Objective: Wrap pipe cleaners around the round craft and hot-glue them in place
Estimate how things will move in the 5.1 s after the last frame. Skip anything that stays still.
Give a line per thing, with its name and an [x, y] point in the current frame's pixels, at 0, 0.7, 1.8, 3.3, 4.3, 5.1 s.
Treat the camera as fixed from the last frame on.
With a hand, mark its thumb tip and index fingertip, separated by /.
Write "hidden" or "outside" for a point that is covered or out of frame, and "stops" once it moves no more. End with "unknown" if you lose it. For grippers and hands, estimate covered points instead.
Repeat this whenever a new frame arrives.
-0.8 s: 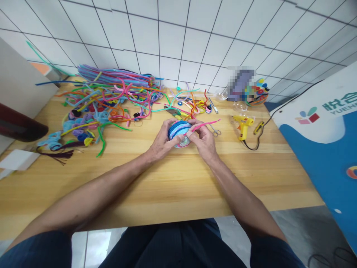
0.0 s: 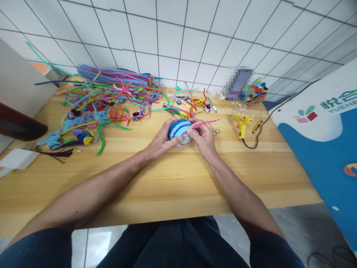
pink pipe cleaner: [198, 124] [193, 124] [189, 131] stops

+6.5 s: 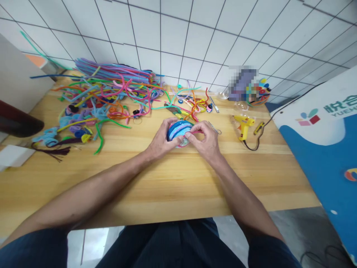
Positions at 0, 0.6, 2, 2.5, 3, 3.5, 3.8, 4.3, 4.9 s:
pink pipe cleaner: [189, 133] [191, 124] [194, 125] [194, 126] [194, 125] [189, 118] stops
left hand: [184, 138]/[177, 120] [181, 133]/[172, 116] [184, 140]/[178, 118] [183, 142]/[179, 117] [184, 140]/[178, 118] [179, 129]/[172, 117] [181, 130]/[173, 117] [180, 131]/[174, 118] [181, 134]/[175, 116]
right hand: [186, 132]/[190, 134] [189, 128]/[194, 124] [189, 126]/[189, 122] [189, 126]/[190, 122] [189, 126]/[190, 122] [177, 140]/[185, 118] stops

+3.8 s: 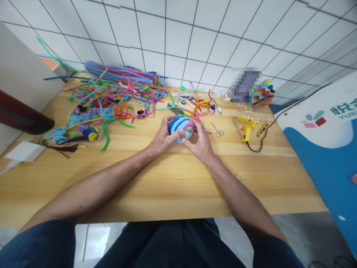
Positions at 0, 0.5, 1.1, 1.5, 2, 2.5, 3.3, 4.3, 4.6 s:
pink pipe cleaner: [192, 120] [194, 120] [193, 117] [193, 118] [193, 118] [194, 124] [200, 130] [201, 135] [202, 134]
left hand: [183, 131]/[176, 117] [183, 131]/[177, 118] [184, 134]/[178, 117] [184, 136]/[177, 118] [183, 132]/[177, 119] [185, 135]/[179, 119] [186, 138]/[181, 120] stops
right hand: [179, 139]/[188, 119] [179, 138]/[189, 118] [179, 139]/[188, 118] [179, 140]/[188, 119] [178, 142]/[186, 119] [184, 137]/[189, 120] [188, 132]/[191, 133] [187, 136]/[185, 134] [189, 136]/[187, 133]

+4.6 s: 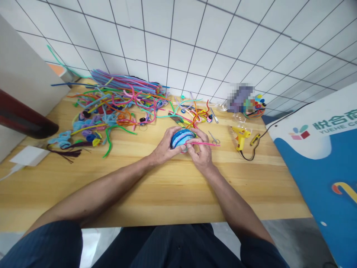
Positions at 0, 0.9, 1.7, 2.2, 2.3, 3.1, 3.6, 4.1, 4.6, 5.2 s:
pink pipe cleaner: [200, 143] [201, 135] [201, 131] [201, 134] [201, 135] stops
yellow hot glue gun: [242, 135] [242, 134] [211, 140] stops
right hand: [188, 144]/[186, 142] [237, 138]/[243, 136] [208, 148]/[210, 158] stops

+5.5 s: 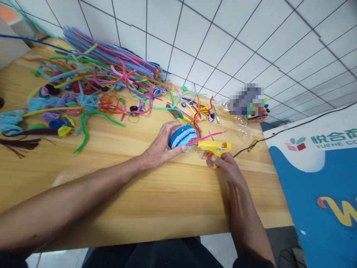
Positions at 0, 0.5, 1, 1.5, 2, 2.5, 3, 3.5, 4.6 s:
pink pipe cleaner: [205, 138] [205, 137] [205, 137] [205, 137] [205, 135] [204, 133] stops
right hand: [211, 155]/[209, 163] [211, 155]/[209, 162] [209, 156]/[208, 163] [209, 155]/[208, 162] [208, 155]/[208, 162] [207, 156]/[207, 160] [209, 154]/[208, 155] [206, 156]/[201, 156] [208, 154]/[203, 156]

